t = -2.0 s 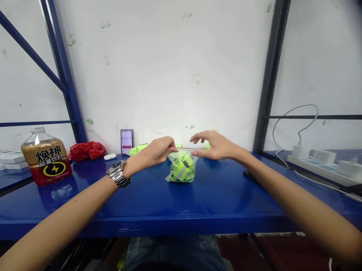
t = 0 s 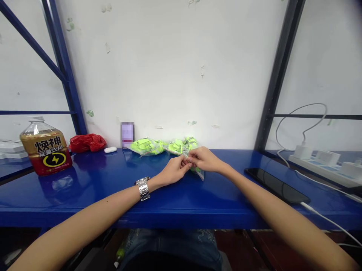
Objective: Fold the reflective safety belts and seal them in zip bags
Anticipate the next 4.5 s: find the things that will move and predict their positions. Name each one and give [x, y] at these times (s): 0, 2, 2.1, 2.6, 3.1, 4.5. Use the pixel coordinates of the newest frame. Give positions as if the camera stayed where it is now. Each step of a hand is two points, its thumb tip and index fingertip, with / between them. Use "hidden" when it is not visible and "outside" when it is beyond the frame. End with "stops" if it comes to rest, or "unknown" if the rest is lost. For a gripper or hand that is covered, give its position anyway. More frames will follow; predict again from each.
neon reflective safety belt with black buckle: [193, 163] [190, 156] [190, 156] [190, 157] [192, 166] [174, 164]
clear plastic zip bag: [196, 168] [189, 158] [189, 158] [192, 158] [208, 157] [211, 153]
left hand: [193, 165]/[188, 167] [184, 168]/[177, 159] [184, 168]/[177, 161] [185, 165]/[180, 164] [181, 179]/[176, 180] [161, 162]/[162, 155]
right hand: [190, 160]/[193, 165] [197, 150]/[202, 157] [198, 149]/[203, 155] [200, 148]/[201, 153] [212, 146]/[211, 149] [204, 146]/[202, 139]

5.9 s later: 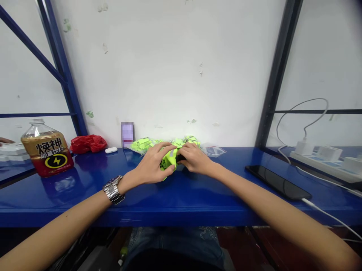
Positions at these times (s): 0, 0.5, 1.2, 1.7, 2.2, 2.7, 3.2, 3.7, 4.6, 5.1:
neon reflective safety belt with black buckle: [171, 158] [180, 162] [185, 155] [197, 135] [180, 159] [181, 161] [177, 162] [177, 161] [176, 158] [181, 155]
left hand: [173, 165]/[177, 148] [174, 163]/[174, 156] [183, 171]/[174, 135] [168, 153]/[168, 152] [150, 149]/[152, 144] [182, 172]/[179, 158] [176, 169]/[174, 161] [176, 168]/[174, 160] [174, 166]/[172, 156] [169, 161]/[166, 151]
right hand: [181, 160]/[179, 159] [191, 147]/[190, 147] [193, 137]/[198, 139] [212, 104]/[216, 111] [191, 160]/[193, 162] [184, 153]/[186, 157] [185, 164]/[183, 159] [186, 162]/[183, 161] [190, 166]/[186, 152] [200, 155]/[200, 146]

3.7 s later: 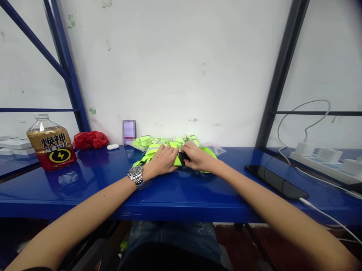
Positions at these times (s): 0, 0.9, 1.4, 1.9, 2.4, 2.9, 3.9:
left hand: [177, 165]/[175, 157] [175, 163]/[173, 153] [171, 158]/[167, 149] [175, 163]/[171, 153] [174, 166]/[173, 158] [188, 168]/[187, 169] [180, 143]/[181, 148]
right hand: [187, 159]/[184, 158] [190, 163]/[188, 150] [201, 154]/[201, 144] [192, 162]/[189, 148] [188, 167]/[183, 144] [189, 153]/[190, 145] [188, 149]/[190, 145]

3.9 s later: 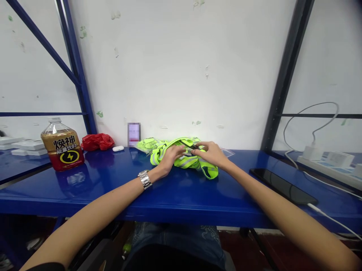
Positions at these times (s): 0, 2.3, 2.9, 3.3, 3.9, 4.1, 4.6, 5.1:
left hand: [184, 146]/[184, 150] [182, 168]/[182, 168] [193, 169]/[190, 172] [186, 167]/[183, 169] [188, 166]/[188, 168] [186, 168]/[183, 172] [189, 176]/[186, 172] [179, 165]/[180, 168]
right hand: [192, 151]/[193, 148] [189, 173]/[194, 171] [186, 180]/[188, 172] [189, 160]/[198, 166] [185, 162]/[181, 158] [186, 167]/[183, 160] [191, 175]/[187, 166] [189, 166]/[186, 159]

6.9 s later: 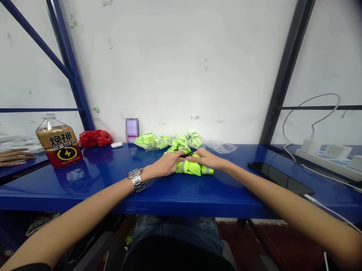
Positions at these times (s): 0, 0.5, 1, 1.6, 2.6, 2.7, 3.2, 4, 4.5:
left hand: [182, 159]/[182, 161] [183, 157]/[181, 161] [186, 162]/[184, 163] [184, 165]/[183, 163] [184, 155]/[185, 154] [185, 155]/[184, 157] [188, 173]/[181, 160] [186, 157]/[187, 148] [188, 165]/[189, 152]
right hand: [185, 159]/[201, 160] [189, 157]/[188, 158] [188, 169]/[187, 162] [189, 167]/[184, 156] [190, 155]/[191, 154] [190, 155]/[192, 158] [188, 166]/[186, 151] [187, 151]/[198, 156] [191, 150]/[192, 153]

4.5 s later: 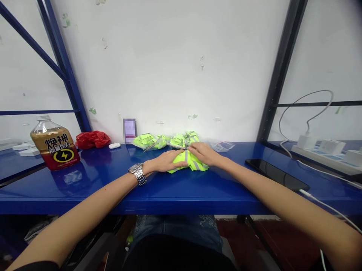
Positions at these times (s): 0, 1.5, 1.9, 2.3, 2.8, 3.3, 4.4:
neon reflective safety belt with black buckle: [188, 159] [187, 140] [188, 140] [189, 133] [189, 135] [196, 137] [191, 145]
left hand: [186, 164]/[187, 150] [184, 144]/[184, 127] [187, 140]/[179, 122] [189, 133]/[180, 123] [185, 139]/[188, 135] unknown
right hand: [188, 149]/[190, 152] [187, 148]/[190, 137] [191, 138]/[190, 135] [204, 129]/[190, 126] [197, 130]/[198, 123] [196, 134]/[202, 125] [193, 139]/[198, 134]

